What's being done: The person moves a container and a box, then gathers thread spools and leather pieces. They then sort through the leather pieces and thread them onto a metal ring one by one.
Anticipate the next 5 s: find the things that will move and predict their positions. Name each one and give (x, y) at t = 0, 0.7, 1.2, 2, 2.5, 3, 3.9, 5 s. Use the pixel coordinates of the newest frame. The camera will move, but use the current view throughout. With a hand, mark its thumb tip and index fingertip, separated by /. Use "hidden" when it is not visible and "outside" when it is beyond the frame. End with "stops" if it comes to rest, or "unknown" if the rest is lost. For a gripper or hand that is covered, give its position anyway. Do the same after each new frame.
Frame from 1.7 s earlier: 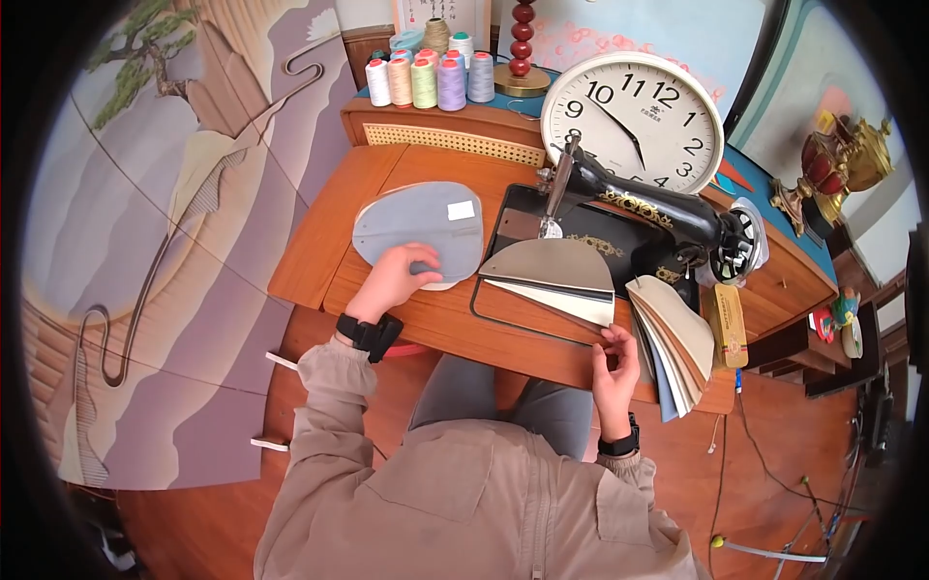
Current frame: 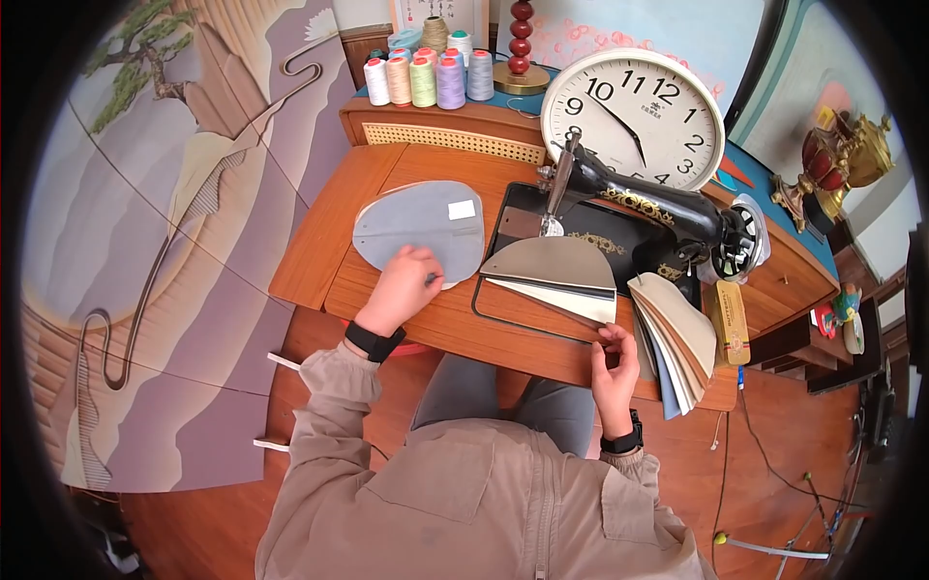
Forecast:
blue-gray leather piece: (421, 228) (422, 227) (423, 225) (422, 224) (422, 228) (420, 232) (422, 232) (569, 338)
left hand: (437, 280)/(435, 276) (447, 281)/(440, 273) (445, 277)/(441, 272) (433, 261)/(429, 261) (432, 268)/(428, 269) (367, 239)/(353, 230) (359, 226)/(353, 223) (513, 292)/(526, 306)

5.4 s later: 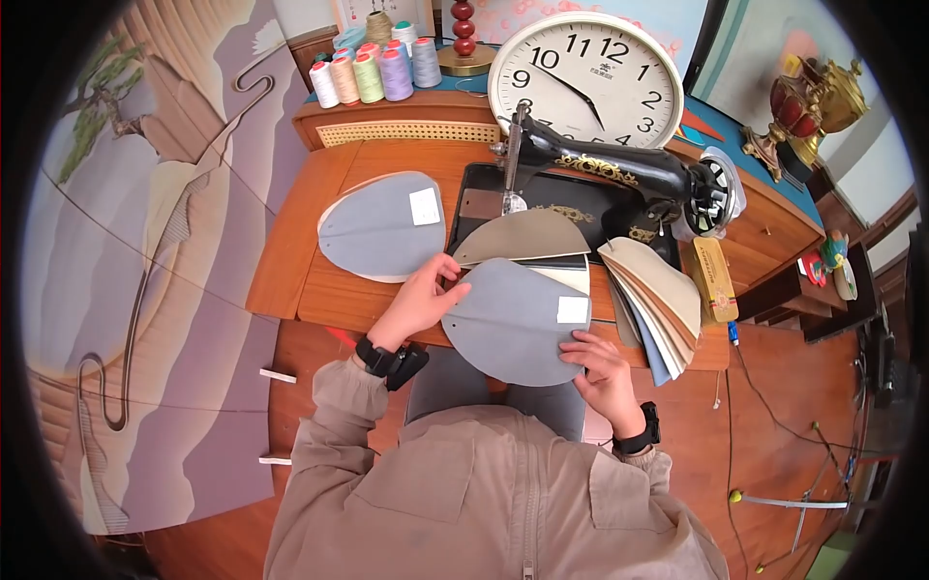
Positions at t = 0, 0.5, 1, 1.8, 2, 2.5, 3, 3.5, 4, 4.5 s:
blue-gray leather piece: (517, 322) (520, 329) (537, 326) (538, 252) (532, 253) (526, 248) stops
blue-gray leather piece: (383, 223) (383, 223) (383, 223) (383, 223) (383, 223) (378, 220) (478, 321) (505, 325) (512, 336) (544, 279)
left hand: (467, 286)/(458, 273) (463, 320)/(458, 304) (491, 326)/(491, 312) (492, 272)/(496, 245) (485, 271)/(486, 240) (414, 261)/(407, 247) (494, 376)/(496, 368) (451, 344)/(450, 331) (466, 334)/(451, 306) (492, 275)/(485, 262)
right hand: (579, 373)/(565, 358) (571, 326)/(570, 325) (574, 327)/(589, 304) (587, 328)/(595, 312) (587, 328)/(594, 313) (584, 328)/(588, 314) (547, 356)/(550, 312) (556, 364)/(553, 346) (559, 352)/(571, 348) (577, 337)/(595, 303)

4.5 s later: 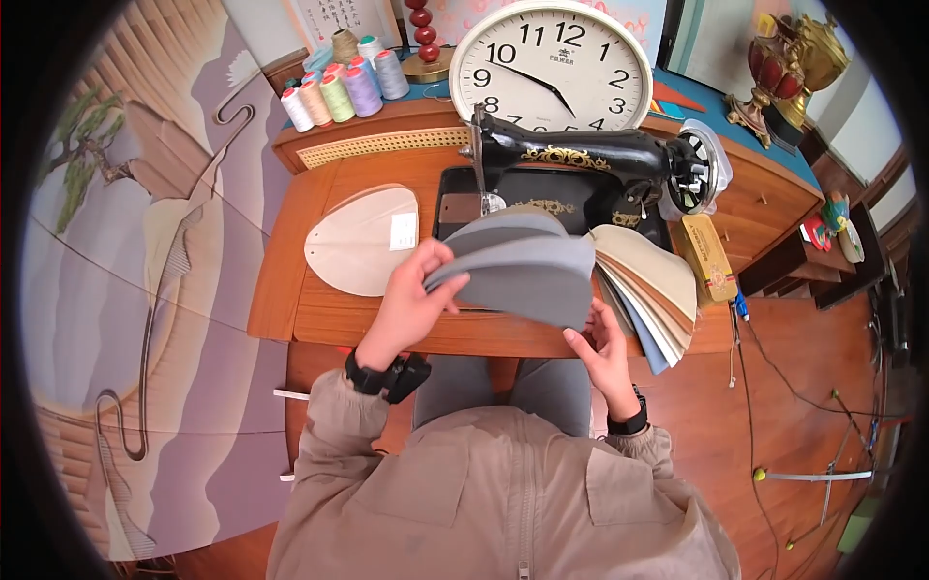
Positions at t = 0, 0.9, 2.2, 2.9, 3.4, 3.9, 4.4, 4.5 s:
blue-gray leather piece: (520, 278) (506, 248) (506, 248) (506, 248) (506, 248) hidden hidden hidden
cream and gray leather piece: (361, 241) (361, 241) (449, 322) (481, 329) (487, 324) (512, 241) (517, 247) (510, 249)
left hand: (465, 280)/(456, 268) (429, 247)/(423, 226) (481, 372)/(489, 368) (448, 389)/(441, 345) (446, 343)/(436, 335) (467, 242)/(464, 232) (470, 226)/(466, 205) (447, 237)/(437, 216)
right hand: (563, 333)/(580, 296) (578, 324)/(584, 302) (535, 353)/(537, 310) (538, 328)/(546, 326) (544, 330)/(556, 302) (567, 321)/(572, 300) (562, 321)/(563, 306) (561, 322)/(562, 307)

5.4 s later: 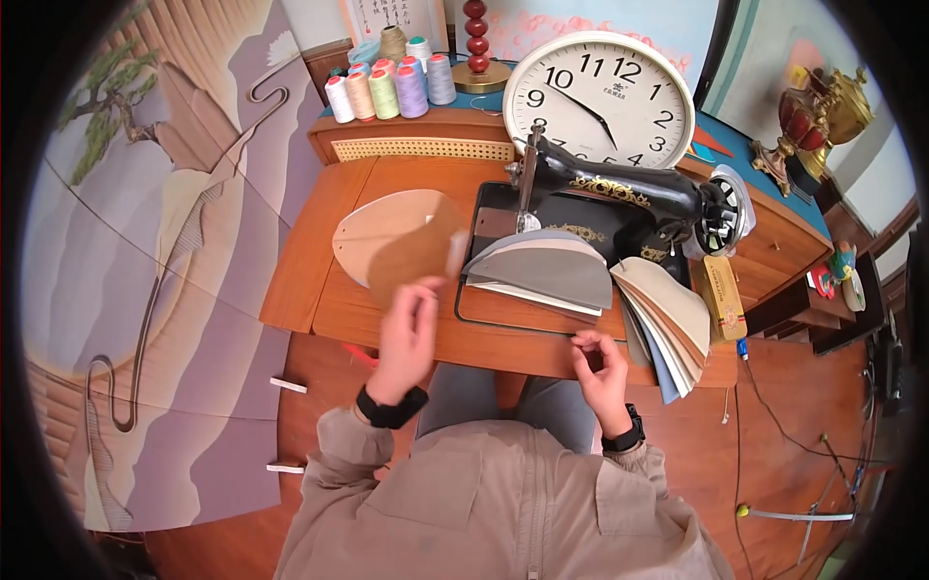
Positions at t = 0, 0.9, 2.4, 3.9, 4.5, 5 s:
brown leather piece: (414, 257) (520, 312) (507, 368) (512, 348) (508, 360) (515, 356)
left hand: (429, 300)/(434, 297) (473, 334)/(453, 304) (448, 382)/(456, 355) (457, 358)/(451, 358) (464, 375)/(455, 357) (464, 377)/(467, 366)
right hand: (575, 351)/(579, 335) (569, 346)/(579, 329) (562, 408)/(545, 385) (562, 357)/(567, 350) (558, 362)/(564, 352) (556, 357)/(577, 354)

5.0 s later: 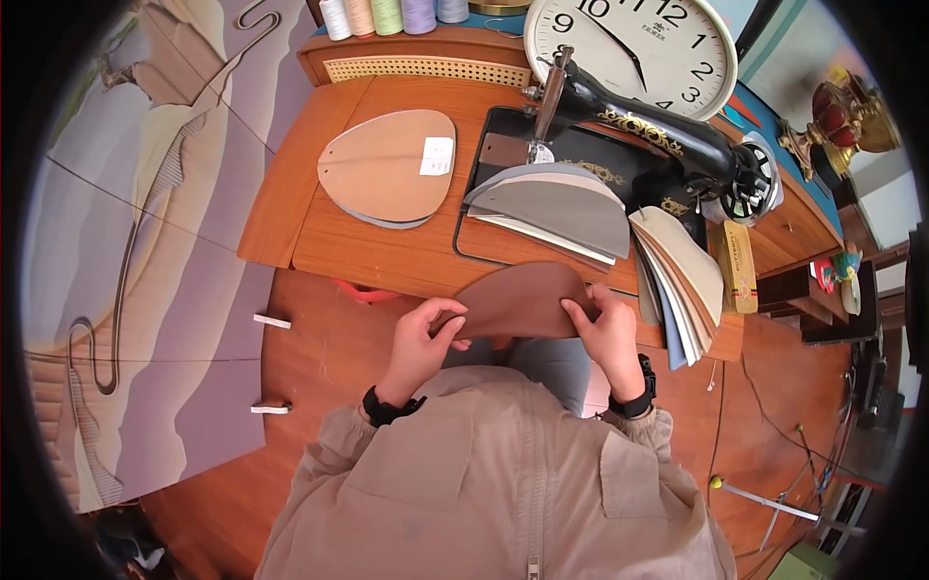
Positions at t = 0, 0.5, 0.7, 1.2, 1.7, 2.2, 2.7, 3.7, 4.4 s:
brown leather piece: (520, 302) (524, 302) (522, 302) (541, 304) (553, 307) (558, 294) (559, 266) (570, 271) (578, 232)
left hand: (460, 321)/(463, 309) (468, 325)/(472, 312) (469, 324)/(472, 309) (481, 334)/(486, 319) (481, 341)/(487, 325) (479, 329)/(483, 309) (547, 295)/(556, 289) (494, 243)/(507, 246) (484, 195)/(477, 215)
right hand: (563, 306)/(585, 304) (570, 304)/(602, 296) (571, 315)/(587, 322) (503, 328)/(489, 341) (558, 316)/(546, 317) (629, 309)/(608, 325) (617, 309)/(590, 305) (640, 317)/(616, 319) (649, 275)/(627, 273)

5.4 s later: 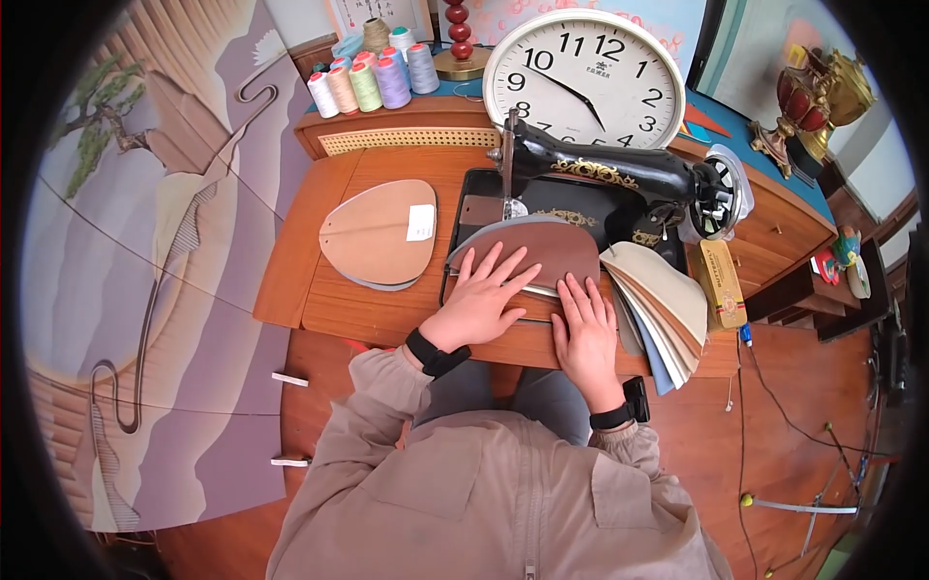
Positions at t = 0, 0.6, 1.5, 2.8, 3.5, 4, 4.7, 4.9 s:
tan and taupe leather piece: (379, 232) (379, 230) (375, 227) (482, 331) (501, 314) (532, 255) stops
left hand: (519, 313)/(537, 267) (394, 288)/(384, 254) (382, 275)/(379, 272) (445, 379)/(437, 350) (437, 329)/(445, 315) (467, 255)/(459, 225) (378, 268)/(378, 259) (379, 275)/(381, 277)
right hand: (557, 317)/(564, 282) (575, 322)/(582, 284) (577, 322)/(584, 289) (528, 338)/(542, 332) (579, 319)/(581, 303) (573, 323)/(575, 307) (567, 322)/(565, 309) (566, 323)/(562, 313)

